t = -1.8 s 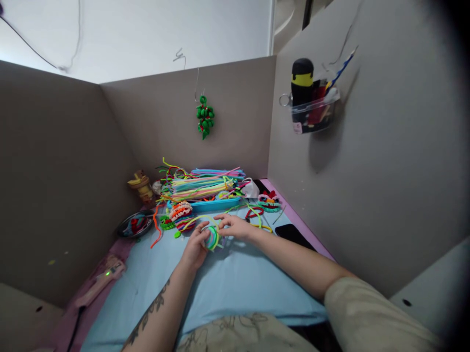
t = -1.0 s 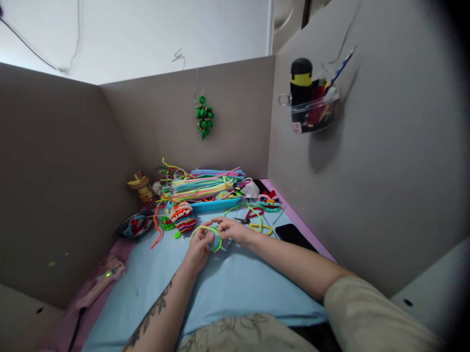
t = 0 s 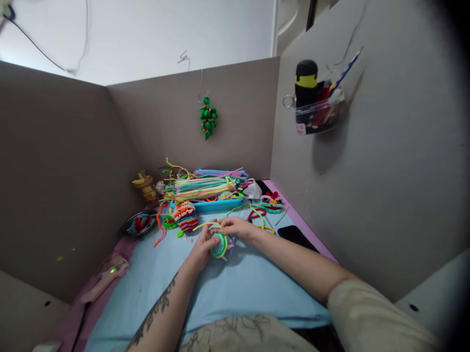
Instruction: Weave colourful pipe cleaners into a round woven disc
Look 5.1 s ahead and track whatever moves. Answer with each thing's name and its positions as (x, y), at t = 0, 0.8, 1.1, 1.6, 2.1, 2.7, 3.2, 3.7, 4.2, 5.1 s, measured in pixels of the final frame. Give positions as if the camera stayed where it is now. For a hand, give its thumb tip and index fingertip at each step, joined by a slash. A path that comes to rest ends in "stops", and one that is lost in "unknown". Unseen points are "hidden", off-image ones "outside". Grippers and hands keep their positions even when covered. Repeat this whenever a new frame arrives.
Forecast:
round woven pipe cleaner disc: (221, 244) (220, 233) (219, 222) (218, 225) (215, 230) (215, 233) (217, 233) (217, 235) (215, 234) (213, 233)
left hand: (221, 238)/(218, 221) (209, 227)/(203, 220) (211, 228)/(206, 221) (211, 228)/(203, 221) (217, 230)/(208, 217) (217, 232)/(211, 219) (216, 232)/(212, 218) (216, 231)/(211, 223) (217, 231)/(210, 221) (217, 231)/(206, 218)
right hand: (220, 233)/(223, 233) (222, 220)/(219, 225) (227, 212)/(223, 215) (225, 217)/(222, 220) (220, 224)/(222, 228) (219, 227)/(221, 227) (224, 223)/(218, 224) (225, 224)/(219, 225) (223, 224)/(220, 223) (219, 229)/(220, 227)

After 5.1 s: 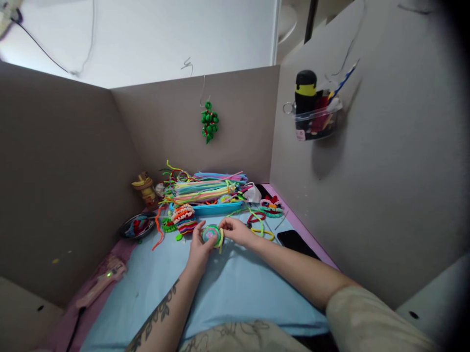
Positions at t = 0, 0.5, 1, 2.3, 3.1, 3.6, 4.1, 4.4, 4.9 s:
left hand: (217, 235)/(205, 221) (211, 232)/(205, 225) (211, 233)/(206, 225) (212, 233)/(206, 225) (211, 233)/(206, 225) (211, 233)/(207, 225) (210, 232)/(207, 226) (210, 232)/(205, 225) (205, 230)/(201, 225)
right hand: (219, 233)/(220, 230) (218, 254)/(210, 226) (217, 250)/(212, 226) (216, 250)/(211, 226) (212, 250)/(211, 226) (213, 251)/(210, 224) (216, 240)/(215, 225) (216, 243)/(218, 245) (217, 246)/(219, 250)

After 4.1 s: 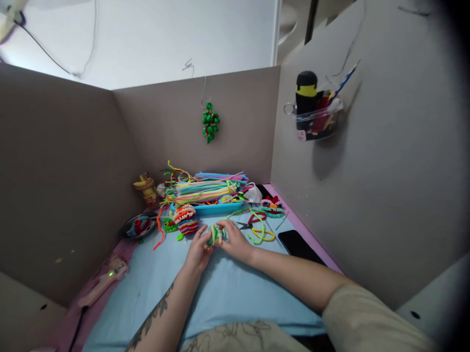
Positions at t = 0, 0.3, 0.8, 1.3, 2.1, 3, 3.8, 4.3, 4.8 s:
right hand: (217, 240)/(216, 225) (217, 243)/(219, 245) (218, 246)/(220, 250) (217, 237)/(217, 228) (218, 236)/(217, 230) (216, 242)/(216, 241) (219, 232)/(221, 232) (220, 230)/(223, 232) (224, 234)/(222, 233)

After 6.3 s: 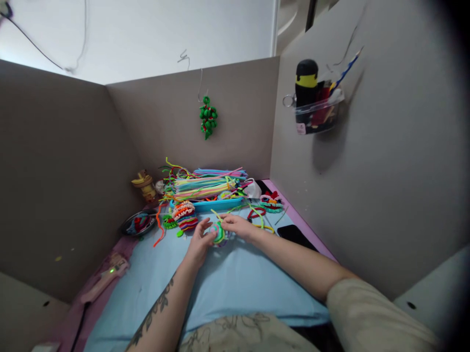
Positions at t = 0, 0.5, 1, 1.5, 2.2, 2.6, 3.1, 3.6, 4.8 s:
right hand: (221, 225)/(222, 230) (223, 218)/(228, 225) (221, 224)/(221, 222) (220, 227)/(221, 230) (221, 222)/(225, 226) (229, 217)/(225, 212) (227, 221)/(223, 221) (227, 222)/(223, 223) (221, 239)/(216, 221)

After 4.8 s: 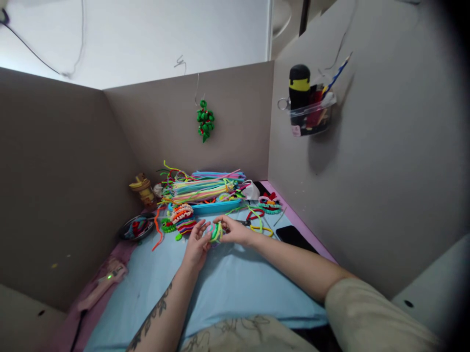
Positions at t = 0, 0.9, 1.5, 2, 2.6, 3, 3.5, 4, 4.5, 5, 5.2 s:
right hand: (220, 241)/(214, 224) (217, 238)/(217, 236) (221, 225)/(220, 225) (224, 227)/(223, 227) (220, 236)/(218, 225) (216, 239)/(213, 221) (216, 234)/(217, 236) (216, 235)/(218, 236) (216, 232)/(217, 224) stops

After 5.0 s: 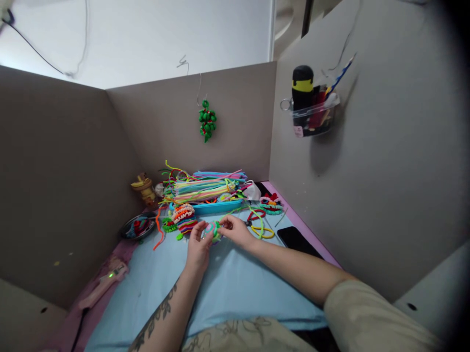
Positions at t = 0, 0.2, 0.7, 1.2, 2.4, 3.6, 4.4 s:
round woven pipe cleaner disc: (214, 231) (214, 231) (217, 232) (212, 229) (222, 241) (216, 236) (223, 245)
left hand: (212, 232)/(205, 223) (213, 232)/(205, 223) (215, 234)/(208, 222) (206, 230)/(200, 222) (222, 240)/(221, 228) (219, 238)/(212, 220) (225, 250)/(221, 223)
right hand: (218, 230)/(220, 225) (218, 229)/(219, 226) (219, 233)/(220, 233) (217, 234)/(216, 228) (223, 220)/(224, 222) (220, 231)/(221, 231) (221, 233)/(223, 233)

